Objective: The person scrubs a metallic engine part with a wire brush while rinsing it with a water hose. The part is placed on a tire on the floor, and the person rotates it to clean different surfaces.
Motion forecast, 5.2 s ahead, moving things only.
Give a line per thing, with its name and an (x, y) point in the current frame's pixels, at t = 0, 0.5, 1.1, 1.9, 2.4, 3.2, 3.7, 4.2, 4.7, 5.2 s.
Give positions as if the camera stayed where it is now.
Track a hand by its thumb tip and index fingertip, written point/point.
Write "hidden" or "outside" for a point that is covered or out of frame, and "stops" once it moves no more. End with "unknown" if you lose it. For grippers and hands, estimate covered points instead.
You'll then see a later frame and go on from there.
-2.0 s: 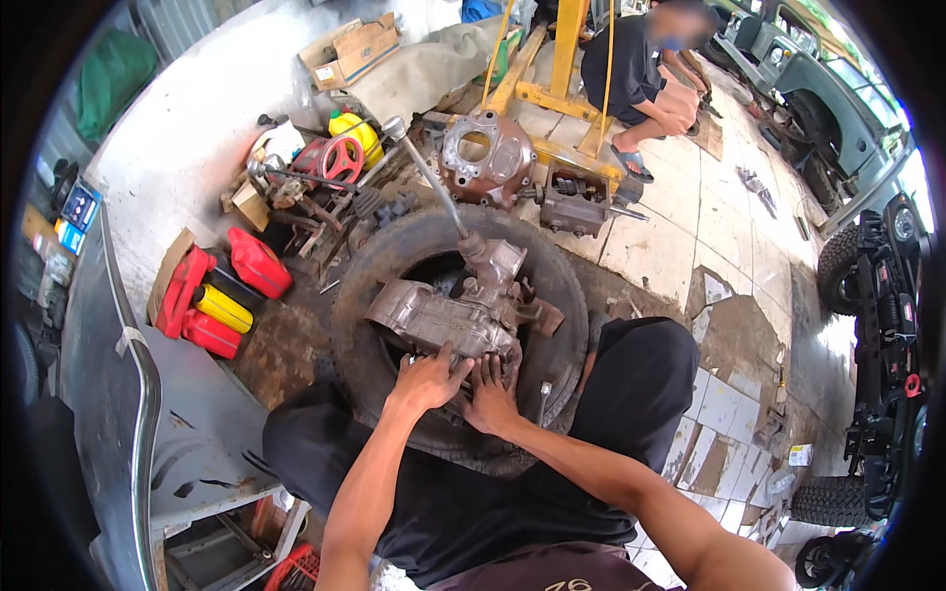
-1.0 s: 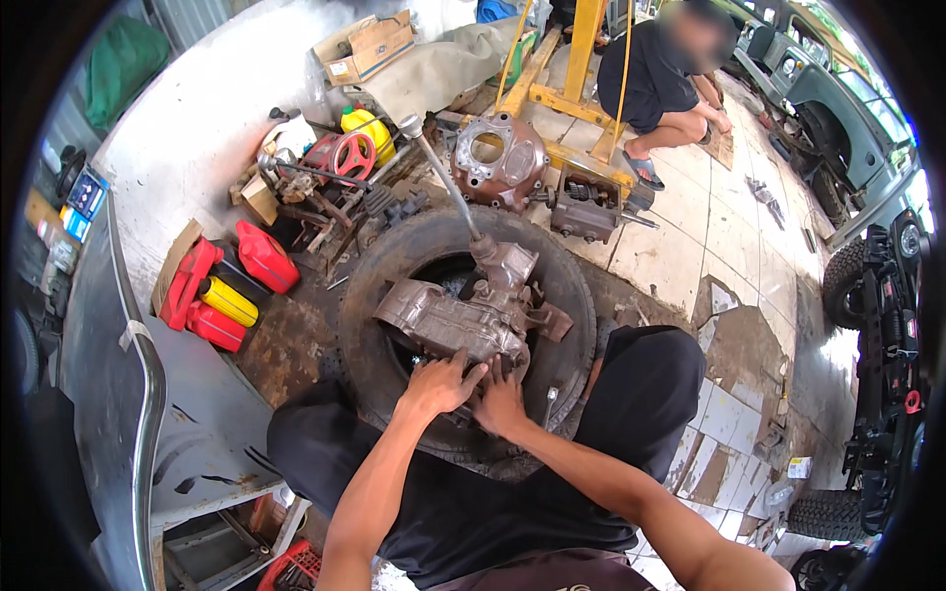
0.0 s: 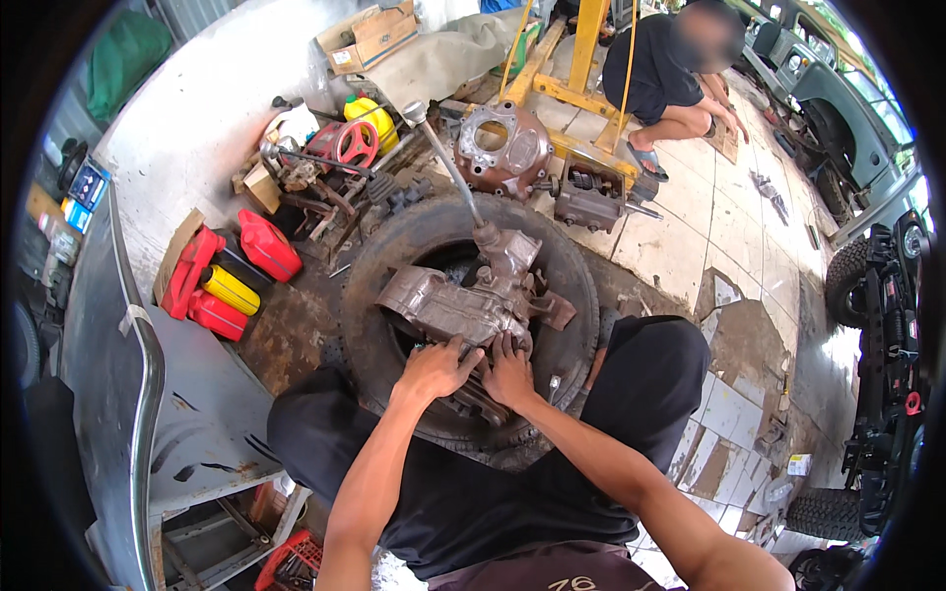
left hand: (478, 353)/(455, 338) (483, 357)/(461, 339) (476, 363)/(458, 339) (450, 377)/(446, 373) (445, 378)/(448, 371) (452, 381)/(449, 379) (451, 385)/(446, 382) (455, 385)/(449, 380) (456, 385)/(450, 370) (454, 382)/(445, 368)
right hand: (477, 367)/(498, 336) (477, 370)/(498, 337) (477, 366)/(498, 338) (476, 357)/(500, 336) (474, 355)/(501, 335) (475, 355)/(501, 333) (474, 362)/(499, 338) (476, 365)/(503, 336) (475, 354)/(504, 333) (510, 339)/(525, 324)

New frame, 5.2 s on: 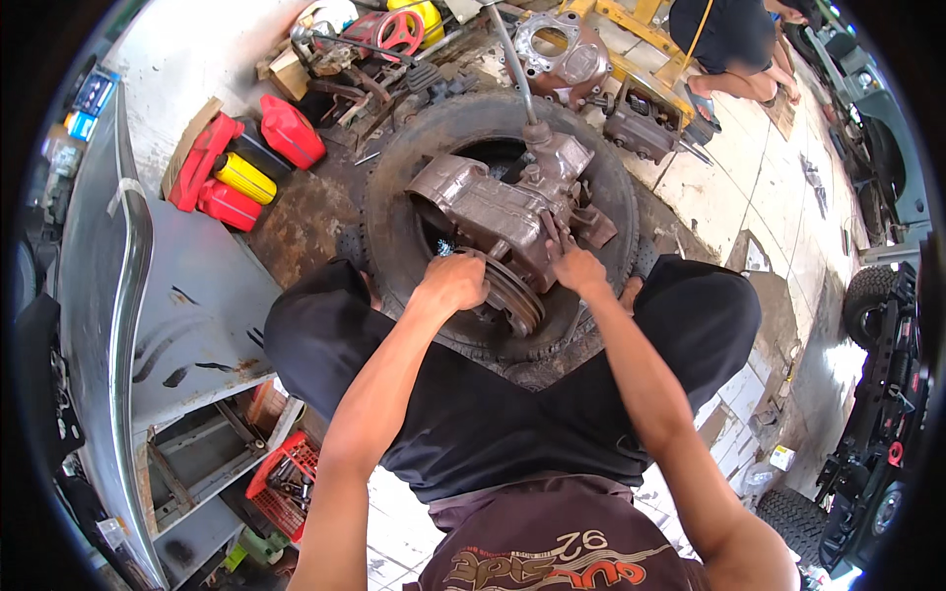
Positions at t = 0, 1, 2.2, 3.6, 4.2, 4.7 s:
left hand: (484, 283)/(475, 266) (525, 277)/(515, 288) (526, 280)/(509, 276) (509, 259)/(484, 244) stops
right hand: (548, 247)/(564, 235) (537, 292)/(540, 273) (547, 263)/(571, 244) (541, 254)/(566, 247) stops

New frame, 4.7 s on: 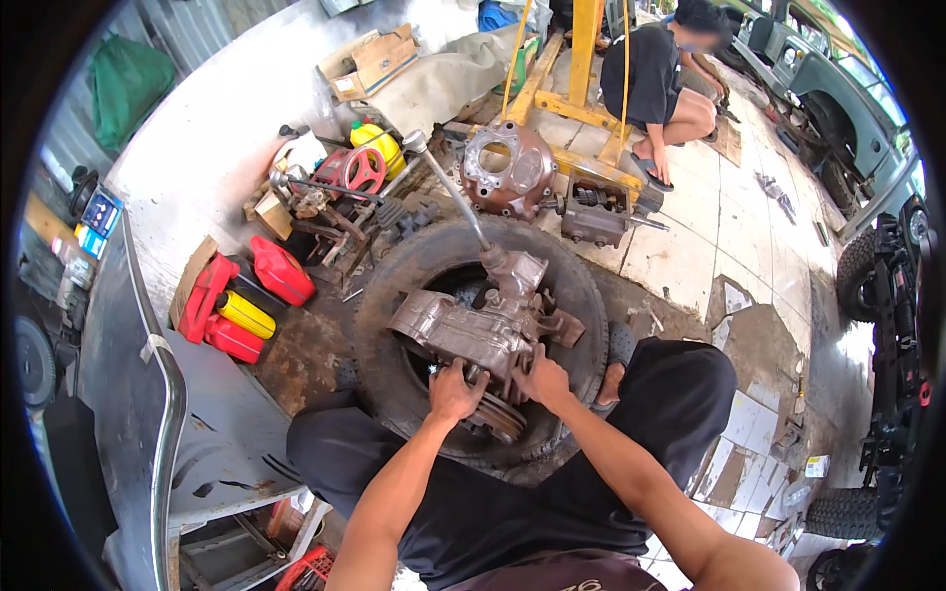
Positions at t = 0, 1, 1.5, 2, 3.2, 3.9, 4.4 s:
left hand: (486, 375)/(463, 364) (487, 375)/(463, 362) (484, 375)/(460, 366) (497, 374)/(472, 344) (507, 378)/(477, 339) stops

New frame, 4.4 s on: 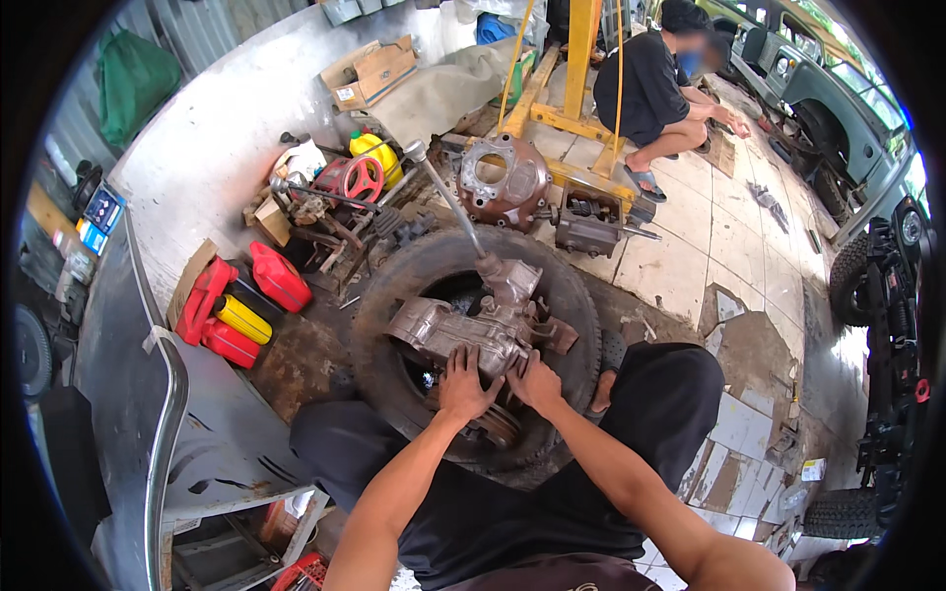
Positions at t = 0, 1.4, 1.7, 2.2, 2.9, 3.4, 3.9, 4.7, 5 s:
right hand: (510, 366)/(532, 360) (511, 365)/(524, 357) (512, 365)/(523, 359) (515, 371)/(524, 361) (513, 367)/(526, 359) (512, 368)/(524, 359) (522, 358)/(528, 348) (495, 364)/(502, 354) (496, 362)/(501, 354)

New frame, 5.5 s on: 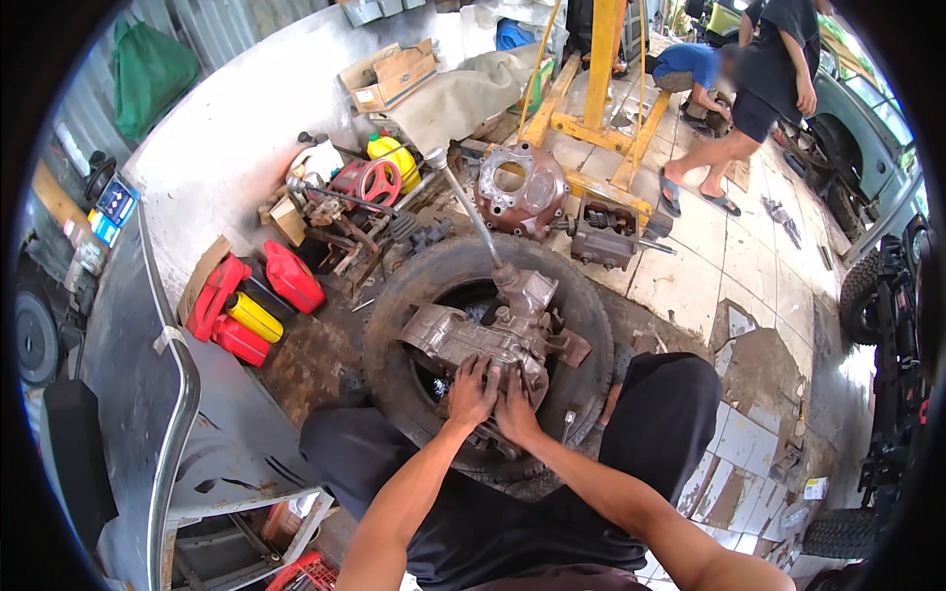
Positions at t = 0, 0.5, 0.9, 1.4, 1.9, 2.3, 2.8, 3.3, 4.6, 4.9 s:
left hand: (494, 370)/(485, 358) (483, 358)/(481, 357) (471, 352)/(477, 359) (468, 351)/(478, 356) (428, 345)/(460, 346) (440, 343)/(461, 353) (474, 378)/(467, 384) (467, 389)/(455, 380) (470, 386)/(467, 388) (468, 384)/(467, 386)
right hand: (498, 388)/(513, 364) (496, 388)/(517, 364) (489, 402)/(513, 378) (487, 393)/(513, 367) (489, 389)/(500, 359) (488, 388)/(510, 362) (497, 419)/(506, 404) (523, 403)/(527, 403) (479, 415)/(491, 407) (480, 409)/(492, 404)

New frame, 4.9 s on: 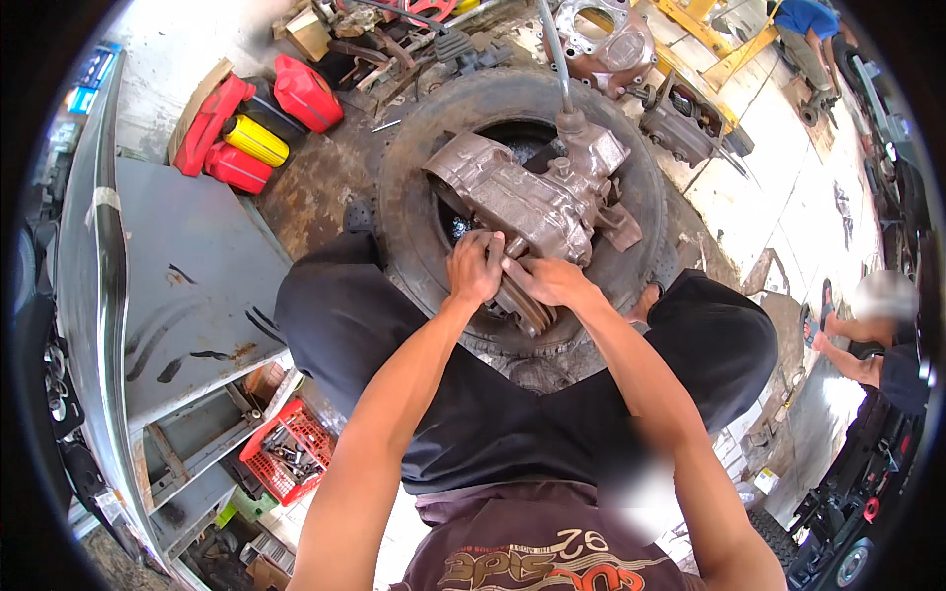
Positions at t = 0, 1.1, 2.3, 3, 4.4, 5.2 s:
metal gearbox with shift lever and drum: (532, 198) (536, 196) (540, 202) (541, 201) (552, 202) (543, 203)
left hand: (499, 239)/(497, 240) (495, 232)/(491, 234) (500, 230)/(495, 236) (495, 226)/(491, 232) (503, 226)/(500, 232) (488, 224)/(484, 230)
right hand: (508, 273)/(520, 267) (505, 276)/(523, 267) (501, 268)/(523, 270) (501, 257)/(520, 268) (535, 221)/(526, 232) (503, 297)/(508, 239)

